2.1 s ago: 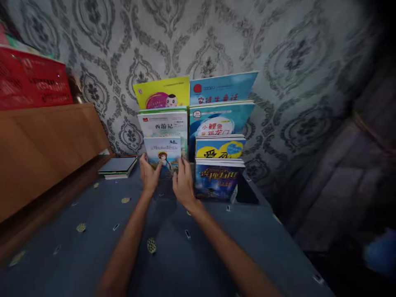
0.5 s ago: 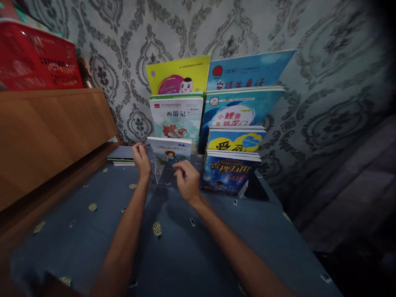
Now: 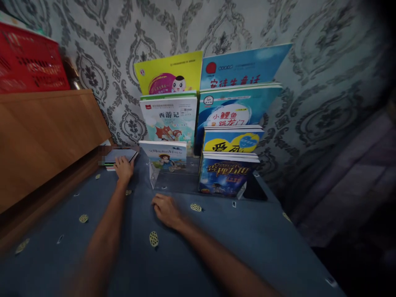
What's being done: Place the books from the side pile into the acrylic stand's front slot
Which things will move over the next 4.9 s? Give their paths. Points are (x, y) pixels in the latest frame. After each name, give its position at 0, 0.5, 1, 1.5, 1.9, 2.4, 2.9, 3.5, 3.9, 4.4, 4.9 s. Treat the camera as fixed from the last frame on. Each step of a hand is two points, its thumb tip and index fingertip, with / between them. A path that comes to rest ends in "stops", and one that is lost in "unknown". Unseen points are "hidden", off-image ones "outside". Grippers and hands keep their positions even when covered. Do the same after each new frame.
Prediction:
plain gray-blue notebook: (121, 155) (119, 159) (116, 169) (117, 201) (118, 202) (139, 224) (193, 254) (206, 262) (208, 264) (211, 264) (216, 264)
left hand: (132, 160)/(126, 157) (128, 168)/(125, 162) (119, 182)/(124, 179) (120, 194)/(122, 192) (116, 191)/(114, 187) (138, 205)/(136, 197) (178, 225)/(176, 219) (193, 239)/(198, 226) (184, 245)/(181, 222) outside/(205, 258) (199, 295)/(204, 294)
right hand: (157, 205)/(150, 208) (157, 205)/(151, 208) (157, 205)/(150, 208) (157, 203)/(150, 206) (159, 200)/(151, 202) (172, 205)/(165, 200) (187, 255)/(179, 237) (205, 258)/(205, 228) (227, 261)/(224, 231) (227, 261)/(224, 232) (242, 254)/(228, 245)

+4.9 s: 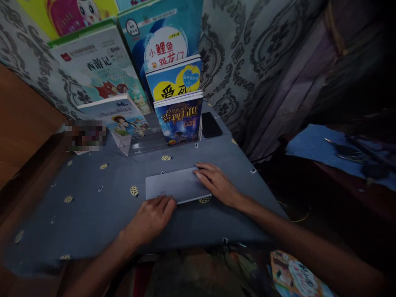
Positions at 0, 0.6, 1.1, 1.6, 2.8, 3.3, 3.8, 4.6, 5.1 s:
plain gray-blue notebook: (178, 186) (172, 180) (178, 182) (180, 183) (181, 185) (181, 186) (181, 185) (180, 183) (178, 183)
left hand: (168, 208)/(174, 207) (152, 173)/(150, 183) (164, 180)/(161, 178) (169, 180)/(168, 171) (166, 175)/(170, 163) (172, 174)/(170, 165) (183, 178)/(185, 167) (173, 191)/(178, 178) (162, 211)/(165, 181)
right hand: (196, 174)/(191, 174) (199, 171)/(194, 169) (190, 181)/(185, 167) (191, 180)/(182, 163) (167, 175)/(159, 161) (185, 164)/(179, 158) (191, 160)/(181, 156) (190, 163)/(182, 158) (159, 211)/(156, 179)

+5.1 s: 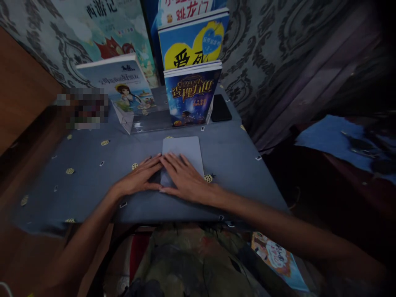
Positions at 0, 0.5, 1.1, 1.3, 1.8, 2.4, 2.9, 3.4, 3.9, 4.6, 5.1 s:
plain gray-blue notebook: (182, 163) (182, 164) (182, 164) (181, 164) (182, 161) (158, 160) (159, 159) (160, 159) (161, 158) (168, 153) (170, 152)
left hand: (165, 188)/(169, 161) (164, 188)/(171, 162) (168, 169)/(169, 154) (165, 156)/(162, 146) (172, 158)/(170, 148) (159, 148)/(162, 145) (179, 165)/(179, 162) (178, 164)/(180, 163) (149, 154)/(149, 150) (180, 176)/(179, 168) (178, 172)/(180, 169)
right hand: (161, 188)/(160, 158) (178, 188)/(177, 163) (186, 182)/(189, 159) (187, 183)/(190, 160) (191, 178)/(192, 156) (195, 148)/(189, 142) (195, 147)/(187, 141) (196, 149)/(187, 142) (187, 156)/(177, 151) (185, 145)/(176, 142) (178, 158)/(174, 148)

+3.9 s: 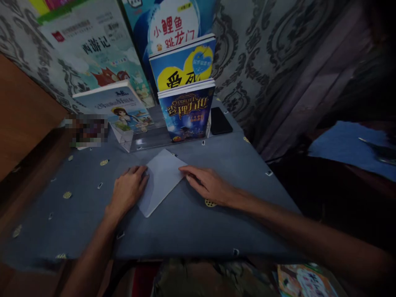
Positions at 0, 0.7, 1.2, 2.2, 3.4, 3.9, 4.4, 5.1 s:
plain gray-blue notebook: (160, 179) (167, 172) (169, 173) (166, 174) (130, 146) (125, 123) (106, 89) (121, 109)
left hand: (147, 175)/(147, 169) (181, 199)/(180, 190) (178, 195)/(181, 191) (151, 166)/(147, 159) (116, 147)/(111, 139) (110, 126)/(103, 115) (94, 98)/(84, 88) (106, 113)/(101, 105)
right hand: (187, 177)/(176, 170) (184, 162)/(175, 160) (177, 179)/(173, 167) (179, 197)/(173, 171) (147, 145)/(135, 140) (141, 123)/(129, 118) (127, 93)/(114, 82) (134, 106)/(128, 100)

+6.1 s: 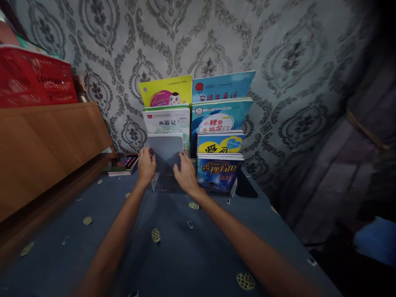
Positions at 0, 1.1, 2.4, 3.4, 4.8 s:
left hand: (153, 156)/(154, 152) (153, 156)/(153, 151) (154, 156)/(153, 151) (154, 174)/(152, 167) (157, 162)/(150, 150)
right hand: (175, 163)/(177, 152) (176, 171)/(177, 159) (176, 195)/(170, 180) (181, 214)/(172, 205) (177, 174)/(183, 157)

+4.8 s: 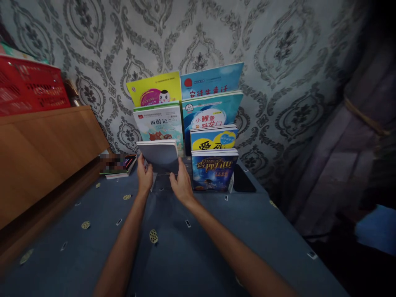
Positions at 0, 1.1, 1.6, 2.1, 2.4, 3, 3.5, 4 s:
black book with a colorful cover picture: (118, 165) (119, 165) (117, 168) (118, 178) (116, 190) (123, 199) (133, 210) (156, 224)
left hand: (151, 162)/(145, 150) (133, 169)/(128, 163) (127, 172)/(125, 170) (122, 187)/(124, 184) (119, 202)/(123, 199) (119, 191)/(114, 188) (126, 201)/(122, 196) (146, 216)/(140, 209)
right hand: (172, 173)/(177, 156) (162, 214)/(154, 205) (161, 214)/(156, 211) (161, 214)/(155, 212) (161, 215)/(156, 212) (160, 216)/(155, 213) (166, 213)/(159, 208) (207, 214)/(198, 206)

